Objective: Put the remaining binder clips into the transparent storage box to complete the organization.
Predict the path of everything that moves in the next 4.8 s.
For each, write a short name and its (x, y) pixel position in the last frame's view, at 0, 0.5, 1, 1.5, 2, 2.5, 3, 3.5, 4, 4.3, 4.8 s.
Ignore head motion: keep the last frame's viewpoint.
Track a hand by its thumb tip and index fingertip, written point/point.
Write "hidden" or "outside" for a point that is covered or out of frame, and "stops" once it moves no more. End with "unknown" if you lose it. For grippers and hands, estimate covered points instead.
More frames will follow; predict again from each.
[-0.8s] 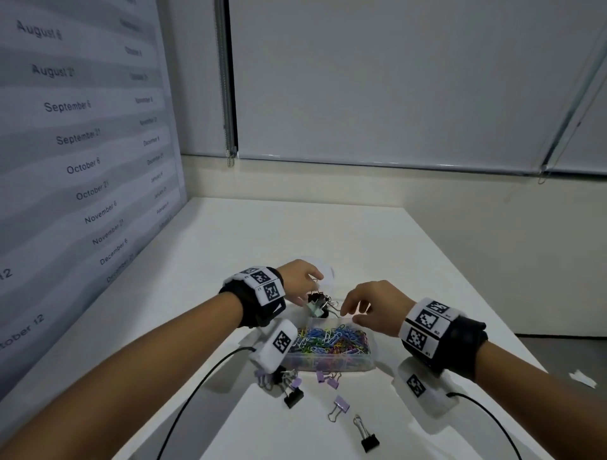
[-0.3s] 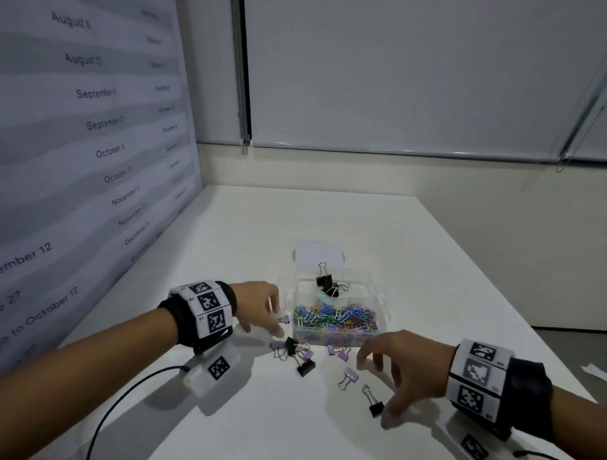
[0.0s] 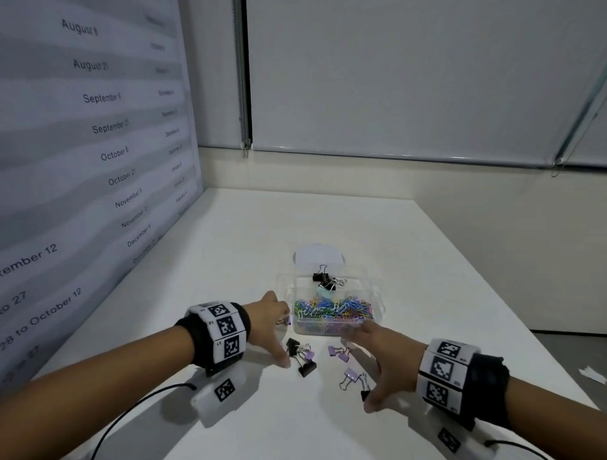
large purple binder clip: (351, 377) (329, 365) (340, 391) (340, 391) (340, 391) (340, 391) (340, 391) (341, 390) hidden hidden hidden
small purple binder clip: hidden hidden hidden (363, 371) (363, 371) (363, 371) (363, 371) (360, 378) (368, 378) (360, 291) hidden
bunch of black and purple binder clips: hidden (320, 363) (308, 369) (311, 334) (314, 305) (316, 280) stops
left hand: (290, 364)/(286, 315) (314, 392)/(319, 340) (310, 391)/(314, 371) (303, 378)/(306, 371) (313, 302)/(317, 297) (318, 260)/(318, 262) (304, 357)/(305, 337) (348, 408)/(339, 367) (341, 406)/(343, 380) (327, 388)/(332, 376) (331, 323)/(334, 320)
right hand: (363, 405)/(339, 332) (326, 386)/(316, 351) (351, 380)/(351, 374) (357, 284)/(357, 279) (347, 279)/(342, 285) (354, 299)/(347, 302) (380, 398)/(356, 354) (365, 381)/(350, 373) (377, 391)/(366, 382) (363, 300)/(357, 293) (358, 284)/(350, 286)

